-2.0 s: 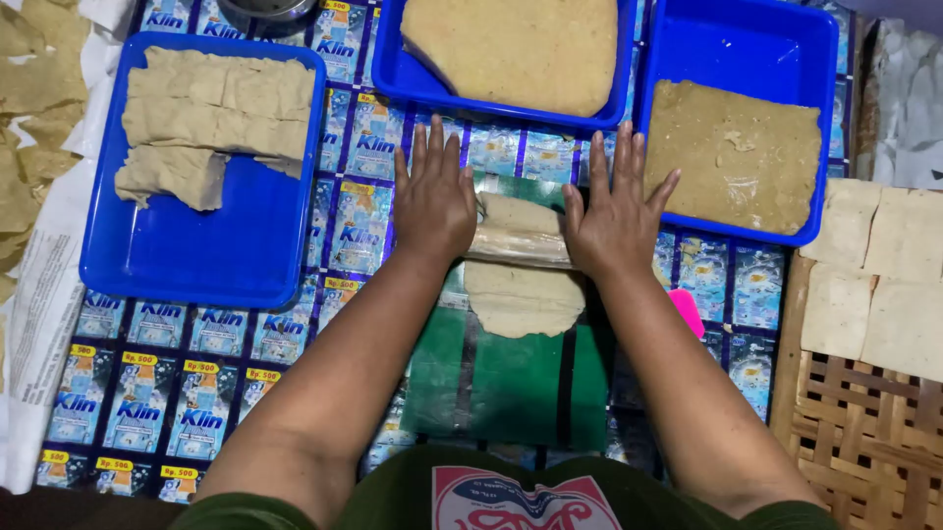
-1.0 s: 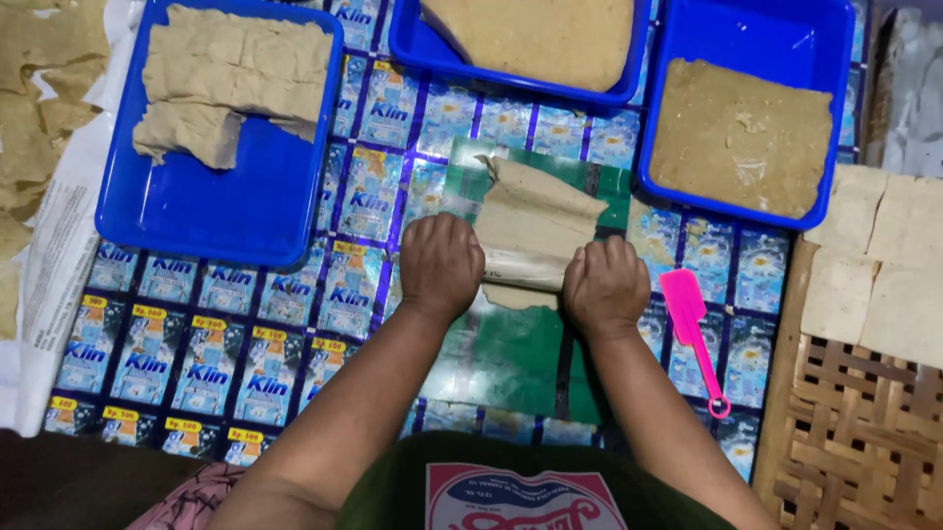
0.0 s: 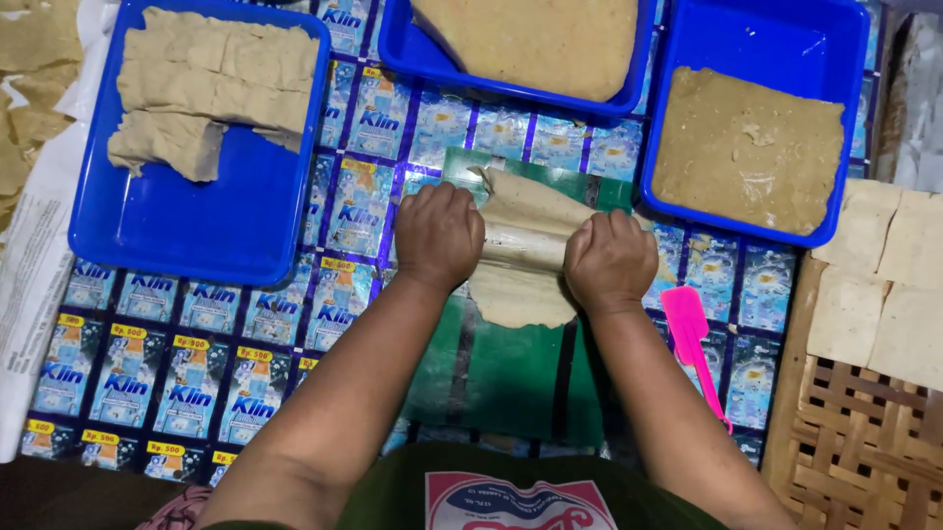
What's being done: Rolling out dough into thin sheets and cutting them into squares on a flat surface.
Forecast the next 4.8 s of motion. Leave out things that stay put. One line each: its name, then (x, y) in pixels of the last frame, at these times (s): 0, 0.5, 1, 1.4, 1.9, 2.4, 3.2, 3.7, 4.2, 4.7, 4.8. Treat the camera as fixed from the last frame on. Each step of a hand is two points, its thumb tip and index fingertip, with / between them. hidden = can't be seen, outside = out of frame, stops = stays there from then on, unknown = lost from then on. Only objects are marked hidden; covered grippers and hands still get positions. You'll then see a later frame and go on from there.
plastic-wrapped rolling pin: (525, 247) (528, 239) (528, 248) (529, 260) (524, 283) (515, 339) (517, 313) (519, 249) (509, 260) (508, 262) (502, 277)
left hand: (473, 205)/(465, 210) (480, 208)/(471, 204) (469, 196)/(465, 146) (473, 214)/(463, 169) (473, 225)/(466, 183) (467, 315)/(463, 275) (484, 315)/(466, 268) (480, 180)/(466, 142) (461, 224)/(458, 184) (459, 232)/(460, 193) (447, 260)/(451, 229)
right hand: (586, 224)/(592, 235) (584, 225)/(595, 228) (579, 210)/(597, 163) (580, 220)/(594, 183) (578, 238)/(598, 196) (565, 324)/(577, 280) (557, 328)/(595, 282) (565, 201)/(591, 157) (551, 248)/(598, 207) (554, 259)/(582, 215) (545, 284)/(571, 239)

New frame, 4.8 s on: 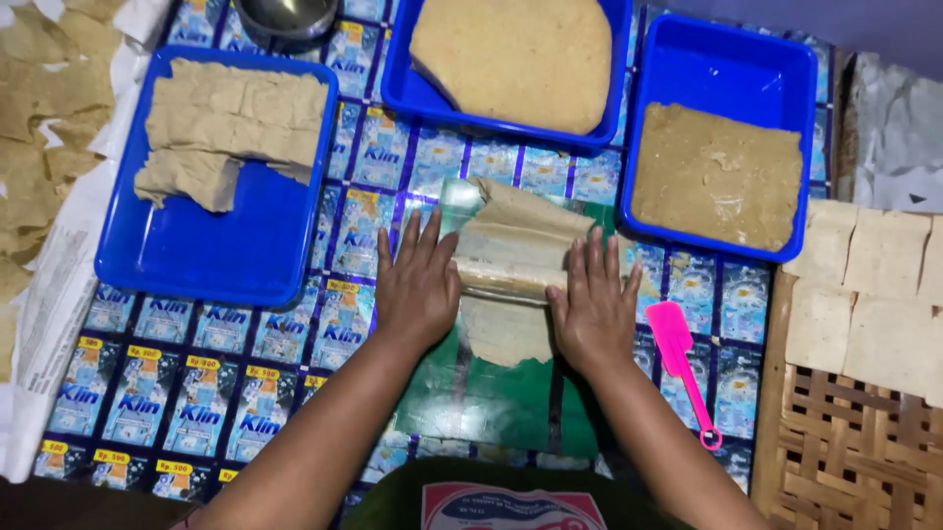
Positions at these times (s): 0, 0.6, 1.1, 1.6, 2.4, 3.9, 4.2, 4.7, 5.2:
plastic-wrapped rolling pin: (507, 283) (510, 297) (502, 302) (515, 273) (492, 327) (421, 254) stops
pink plastic spatula: (682, 371) (682, 371) (682, 371) (682, 371) (711, 379) (601, 364) (546, 353) (566, 456) (574, 417)
left hand: (452, 266)/(455, 236) (461, 244)/(459, 202) (459, 256)/(453, 212) (488, 189)/(472, 140) (438, 358)/(419, 327) (406, 314)/(394, 291) stops
right hand: (550, 289)/(575, 243) (551, 271)/(570, 231) (548, 280)/(568, 236) (561, 216)/(583, 171) (685, 348)/(721, 341) (579, 331)/(586, 328) (530, 317)/(534, 316) (575, 418)/(590, 418) (588, 358)/(605, 357)

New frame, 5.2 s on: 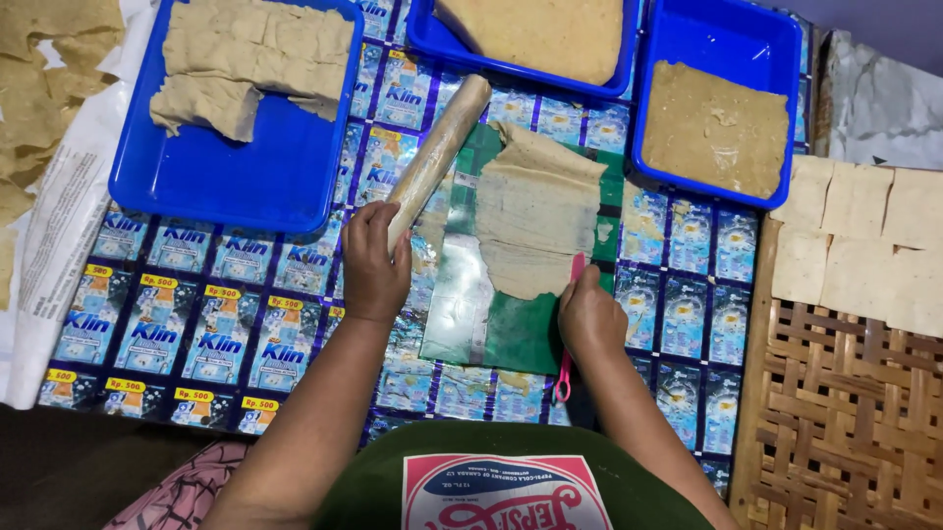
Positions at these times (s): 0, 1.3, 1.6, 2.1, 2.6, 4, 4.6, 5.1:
pink plastic spatula: (572, 317) (673, 228) (636, 215) (565, 204) (545, 348) (627, 317) (629, 243) (633, 212)
right hand: (572, 285)/(585, 286) (629, 223)/(633, 222) (594, 210)/(596, 212) (526, 197)/(529, 196) (538, 331)/(551, 331) (620, 308)/(627, 277) (606, 236)/(596, 223) (628, 214)/(636, 212)

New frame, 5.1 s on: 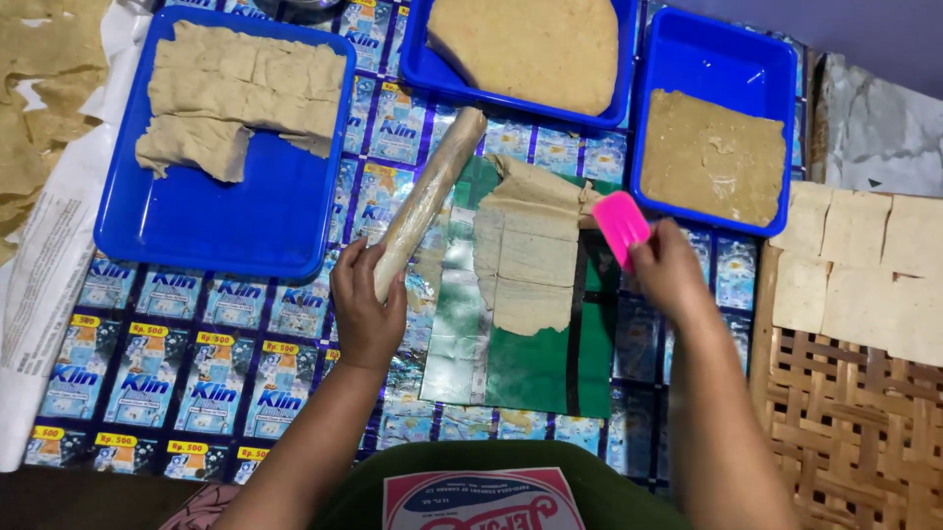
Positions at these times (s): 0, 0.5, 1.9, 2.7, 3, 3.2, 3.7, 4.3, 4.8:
pink plastic spatula: (637, 250) (556, 328) (525, 343) (581, 301) (578, 299) (533, 288) (525, 290) (589, 296) (640, 309)
cut dough rectangle: hidden (539, 273) (539, 273) (539, 273) (544, 262) (517, 261) (495, 287) (503, 275) (625, 323)
small dough offcut: hidden (519, 308) (477, 311) (495, 321) stops
left hand: (398, 274)/(384, 247) (484, 328)/(503, 308) (462, 336)/(465, 298) (506, 298)/(515, 267) (520, 252)/(531, 249) (509, 234)/(530, 247) (509, 234)/(513, 250) (524, 248)/(523, 247) (640, 318)/(635, 311)
right hand: (631, 251)/(639, 248) (552, 333)/(564, 329) (523, 361)/(529, 357) (565, 305)/(572, 313) (572, 304)/(570, 309) (532, 309)/(539, 306) (527, 323)/(532, 315) (570, 321)/(578, 311) (720, 363)/(696, 350)

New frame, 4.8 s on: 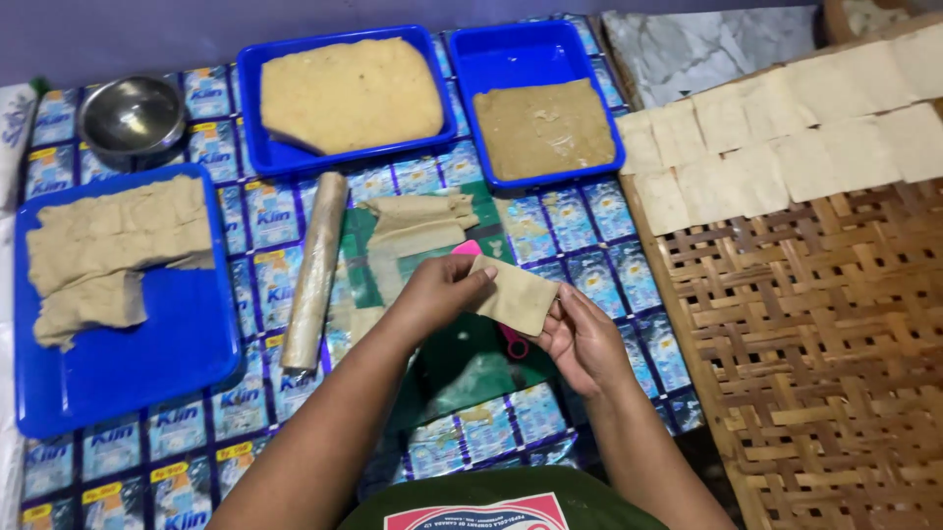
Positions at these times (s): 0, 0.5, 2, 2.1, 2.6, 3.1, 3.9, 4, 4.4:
plastic-wrapped rolling pin: (315, 272) (315, 272) (315, 272) (315, 272) (315, 272) (351, 271) stops
pink plastic spatula: (494, 302) (494, 302) (494, 302) (494, 302) (494, 302) (499, 303) (479, 317) (488, 351) (455, 282)
rolled dough sheet: (418, 225) (418, 225) (418, 225) (418, 225) (418, 225) (418, 225) (418, 225) (418, 225) (451, 241)
cut dough rectangle: (514, 296) (753, 255) (882, 160) (872, 178) (872, 178) hidden hidden hidden hidden
small dough offcut: (358, 324) (358, 324) (358, 324) (358, 324) (358, 324) (358, 324) (358, 324) (358, 324) (427, 262)
left hand: (488, 277)/(492, 276) (748, 224)/(751, 207) (935, 104)/(933, 99) (924, 126)/(927, 113) (566, 331)/(581, 311) (353, 350)/(336, 313) (347, 345)/(330, 318) stops
right hand: (575, 289)/(553, 287) (855, 256)/(855, 254) outside outside (602, 326)/(590, 314) (524, 326)/(517, 303) (501, 323)/(487, 315) (510, 346)/(495, 341) (472, 288)/(461, 281)

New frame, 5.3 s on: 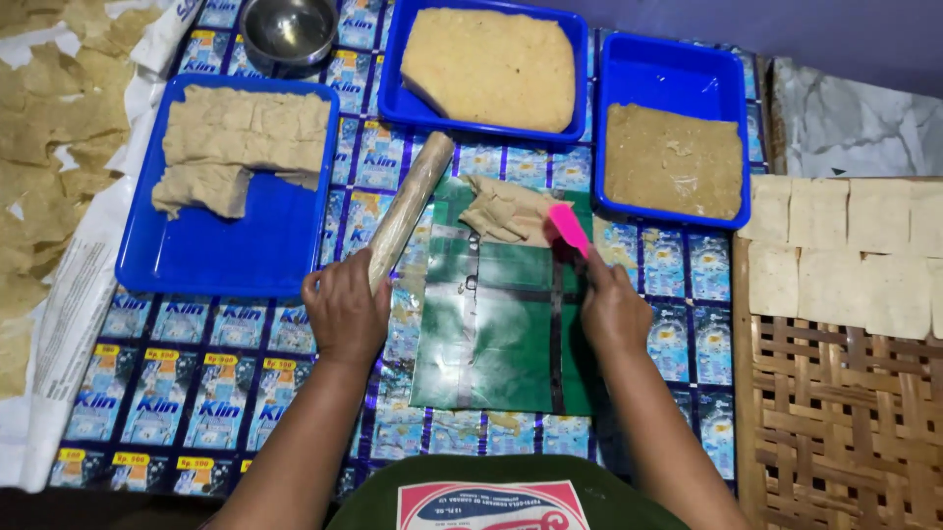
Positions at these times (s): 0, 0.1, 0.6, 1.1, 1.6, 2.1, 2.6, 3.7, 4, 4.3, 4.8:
plastic-wrapped rolling pin: (401, 221) (406, 209) (498, 254) (521, 172) (523, 186) (527, 200) (516, 210) (516, 312) (513, 299) (524, 265) (491, 317)
pink plastic spatula: (581, 246) (647, 266) (645, 255) (643, 243) (641, 228) (641, 228) (641, 228) (641, 228) (641, 228) (641, 228) (630, 330)
left hand: (389, 279)/(372, 248) (402, 269)/(371, 231) (452, 278)/(460, 236) (489, 161)/(474, 154) (480, 162)/(468, 175) (483, 185)/(472, 195) (472, 201)/(466, 167) (470, 298)/(479, 276) (491, 298)/(494, 270) (531, 226)/(532, 193) (467, 331)/(477, 296)
right hand: (598, 284)/(589, 250) (649, 314)/(648, 276) (557, 285)/(559, 227) (549, 172)/(570, 173) (561, 175)/(571, 187) (561, 198)/(571, 206) (547, 199)/(545, 157) (558, 347)/(548, 310) (540, 344)/(559, 309) (554, 284)/(592, 261) (619, 341)/(642, 334)

